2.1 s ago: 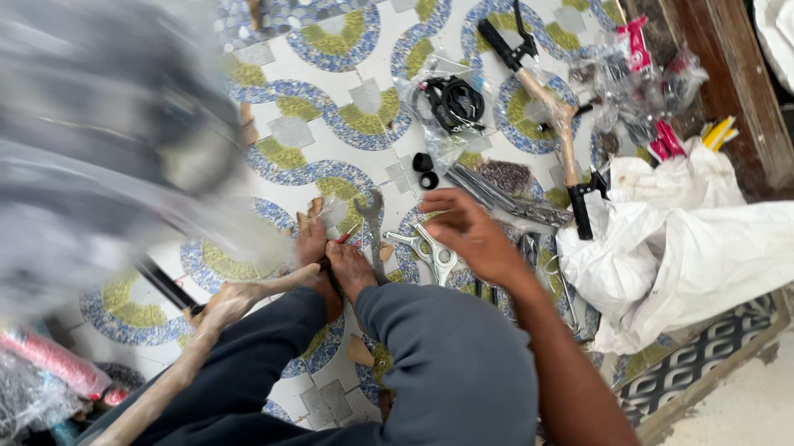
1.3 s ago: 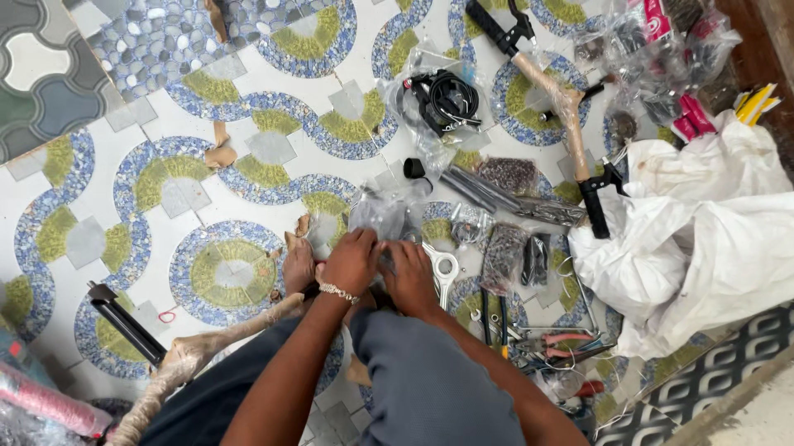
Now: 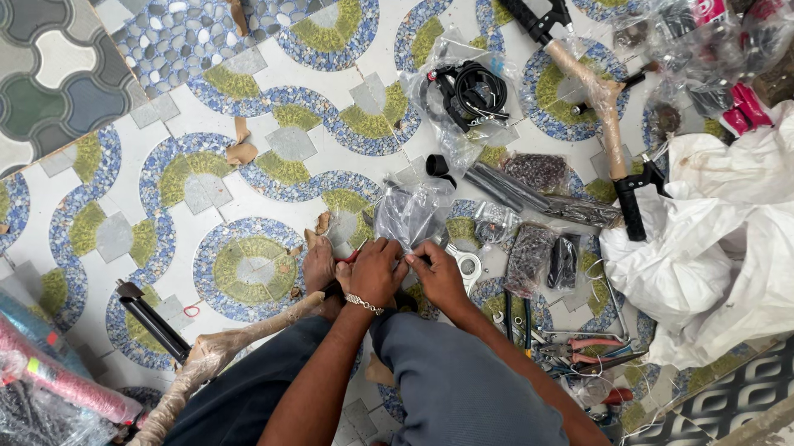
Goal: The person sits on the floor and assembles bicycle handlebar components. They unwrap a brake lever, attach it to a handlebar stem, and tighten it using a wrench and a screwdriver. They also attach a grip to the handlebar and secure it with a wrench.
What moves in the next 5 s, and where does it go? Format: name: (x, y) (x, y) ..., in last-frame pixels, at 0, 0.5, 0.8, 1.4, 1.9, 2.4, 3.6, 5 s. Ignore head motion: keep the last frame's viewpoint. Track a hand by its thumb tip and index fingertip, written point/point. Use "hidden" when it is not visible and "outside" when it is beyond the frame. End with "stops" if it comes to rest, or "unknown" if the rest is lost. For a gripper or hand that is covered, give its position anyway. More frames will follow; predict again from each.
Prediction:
clear plastic bag with black cabled parts: (411, 217) (416, 215) (413, 214) (415, 216) (430, 216) (422, 230) (399, 252) (409, 257)
small translucent plastic bag: hidden hidden hidden hidden hidden hidden (391, 233) (541, 229)
left hand: (405, 260)/(396, 255) (416, 261)/(407, 257) (417, 258)/(410, 256) (415, 250)/(407, 253) (404, 234)/(394, 225) (379, 226)/(376, 216) (339, 217)/(343, 212) (378, 258)/(370, 231)
right hand: (408, 257)/(414, 260) (419, 248)/(423, 254) (417, 244)/(423, 251) (413, 240)/(421, 247) (403, 242)/(413, 253) (405, 275)/(418, 279) (428, 299)/(446, 297) (571, 228)/(559, 217)

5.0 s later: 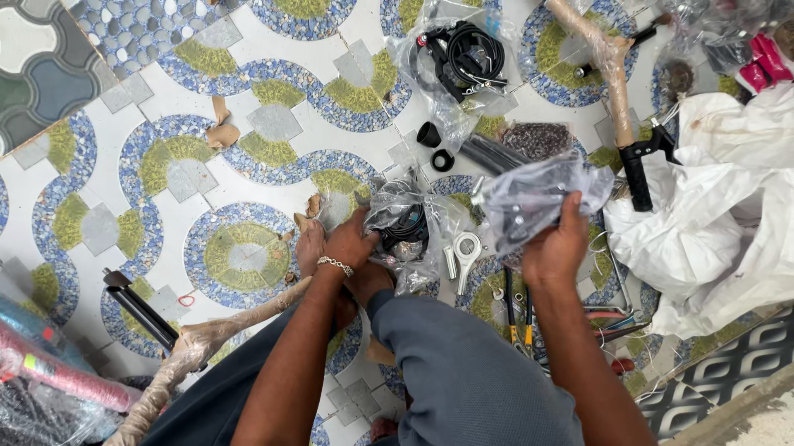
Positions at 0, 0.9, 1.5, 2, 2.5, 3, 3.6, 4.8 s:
clear plastic bag with black cabled parts: (407, 232) (425, 230) (445, 240) (556, 67) (463, 20) stops
small translucent plastic bag: (542, 201) (477, 266) (485, 266) (494, 267) (494, 267) (505, 274) (500, 274) (425, 230)
left hand: (374, 235)/(364, 207) (392, 217)/(385, 210) (415, 251)/(415, 236) (443, 210)/(446, 182) (355, 249)/(354, 230) (302, 426)/(287, 374) (444, 273)/(434, 243) (415, 231)/(405, 231)
right hand: (574, 199)/(561, 187) (484, 256)/(503, 251) (460, 249)/(464, 240) (555, 97)/(565, 91) (510, 185)/(515, 179) (481, 280)/(503, 251) (473, 232)/(466, 217) (416, 224)/(427, 220)

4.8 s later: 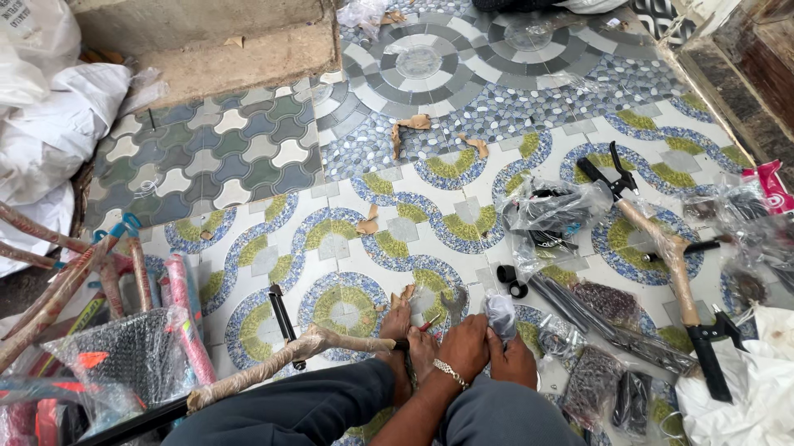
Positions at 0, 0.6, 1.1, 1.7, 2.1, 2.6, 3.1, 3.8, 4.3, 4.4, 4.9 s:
small translucent plastic bag: (500, 316) (499, 337) (521, 342) (523, 324) (505, 326) (486, 335) (506, 354) (501, 366) (511, 344) (505, 348) (513, 338)
left hand: (489, 331)/(481, 329) (481, 334)/(484, 326) (426, 309)/(434, 296) (514, 365)/(503, 345) (486, 336)/(491, 333) (458, 301)/(458, 304) (467, 342)/(473, 346) (489, 377)/(501, 357) (470, 370)/(471, 354) (468, 370)/(472, 357) (470, 358)/(480, 345)
right hand: (490, 330)/(499, 336) (487, 350)/(502, 370) (562, 341)/(528, 338) (544, 338)/(514, 352) (492, 336)/(506, 323) (506, 356)/(507, 372) (545, 354)/(550, 370) (514, 386)/(527, 378) (532, 363)/(530, 363) (524, 367)/(523, 360) (532, 372)/(529, 364)

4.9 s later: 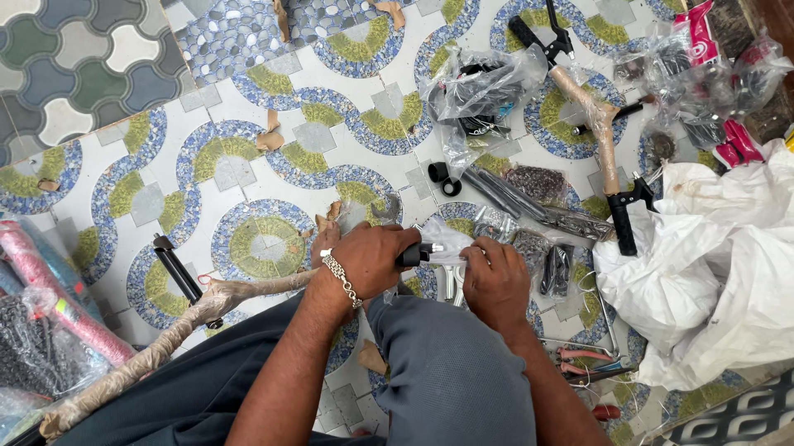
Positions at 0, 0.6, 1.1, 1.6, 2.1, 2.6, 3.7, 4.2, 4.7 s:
small translucent plastic bag: (447, 243) (415, 248) (431, 243) (423, 229) (432, 257) (445, 241) (473, 267) (384, 96) (305, 17)
black brake lever: (413, 254) (380, 191) (375, 203) (365, 193) (169, 162) (396, 203) (278, 178) (269, 174) (393, 190)
black brake lever: hidden hidden hidden hidden (393, 246) (411, 234) (306, 163) (299, 162) (420, 198)
left hand: (404, 265)/(413, 249) (387, 196)/(381, 179) (418, 217)/(379, 195) (351, 199)/(358, 177) (166, 185)/(183, 166) (398, 236)/(407, 221) (295, 173)/(307, 190) (285, 177)/(299, 194) (408, 224)/(408, 210)
right hand: (469, 261)/(466, 254) (442, 257)/(432, 242) (421, 261)/(412, 248) (432, 236)/(425, 238) (453, 278)/(460, 269) (459, 239)/(450, 227) (500, 272)/(501, 277) (414, 72)/(472, 37) (413, 212)/(414, 197)

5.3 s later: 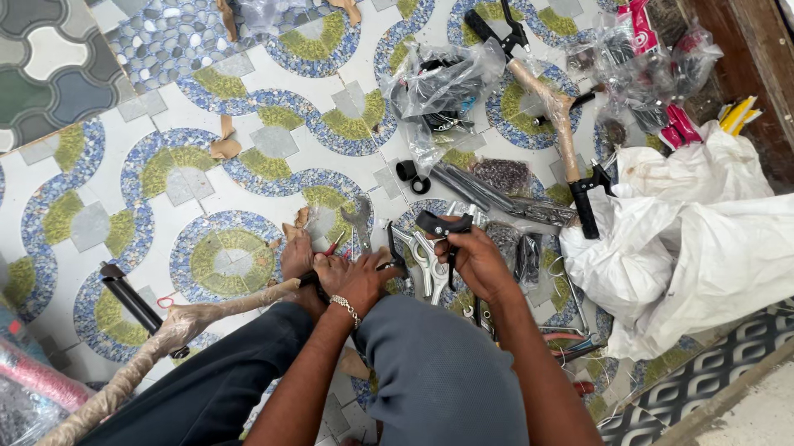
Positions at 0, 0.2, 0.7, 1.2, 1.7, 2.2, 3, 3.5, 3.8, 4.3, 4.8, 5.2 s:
black brake lever: (397, 258) (397, 259) (398, 262) (394, 270) (416, 241) (407, 245) (380, 213) (329, 212) (308, 208) (302, 204) (322, 191) (364, 193)
black brake lever: (444, 227) (434, 231) (369, 242) (353, 257) (379, 263) (389, 265) (409, 269) stops
red three-way hex wrench: (331, 249) (331, 249) (331, 249) (331, 249) (331, 249) (331, 249) (331, 249) (331, 249) (331, 249) (333, 257) (403, 219) (437, 237)
left hand: (385, 285)/(398, 273) (409, 256)/(413, 242) (351, 216)/(369, 210) (351, 230)/(351, 229) (349, 244)/(371, 251) (411, 262)/(404, 240) (367, 225)/(366, 221) (318, 222)/(327, 223) (295, 221)/(305, 221) (283, 216)/(300, 213) (301, 206)/(315, 203) (344, 211)/(355, 202)
right hand: (452, 233)/(440, 219) (443, 247)/(435, 220) (434, 248)/(425, 234) (403, 283)/(403, 253) (425, 246)/(427, 244) (430, 239)/(426, 243) (501, 265)/(494, 265) (432, 330)/(435, 321) (400, 300)/(397, 294) (352, 257)/(346, 248) (408, 234)/(408, 233) (436, 261)/(427, 250)

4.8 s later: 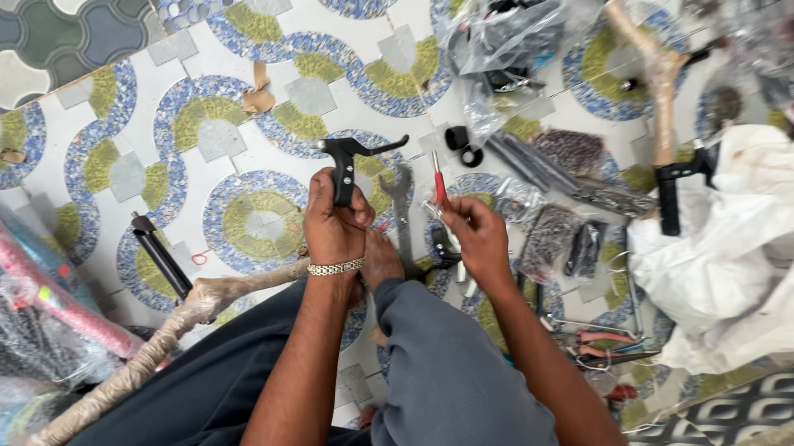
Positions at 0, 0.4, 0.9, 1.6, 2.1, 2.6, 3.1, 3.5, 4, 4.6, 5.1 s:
black brake lever: (346, 157) (393, 172) (424, 181) (438, 188) (439, 197) (447, 197) (437, 185) (429, 181) (460, 204) (476, 211) (456, 206)
red three-way hex wrench: (442, 196) (481, 232) (490, 240) (503, 243) (500, 249) (495, 254) (488, 257) (490, 242) (513, 249) (524, 262) (524, 266)
left hand: (320, 177)/(337, 174) (366, 195)/(381, 182) (390, 204)/(410, 189) (405, 202)/(419, 195) (415, 208)/(423, 198) (422, 210)/(422, 200) (411, 200)/(416, 201) (409, 201)/(411, 195) (451, 227)/(428, 205) (461, 235)/(442, 213) (443, 227)/(430, 207)
right hand: (446, 214)/(447, 211) (478, 262)/(467, 245) (487, 268)/(483, 249) (498, 246)/(504, 230) (494, 248)/(497, 240) (481, 258)/(481, 242) (486, 261)/(498, 255) (510, 264)/(500, 250) (511, 261)/(517, 247) (529, 260)/(537, 263) (523, 270)/(539, 268)

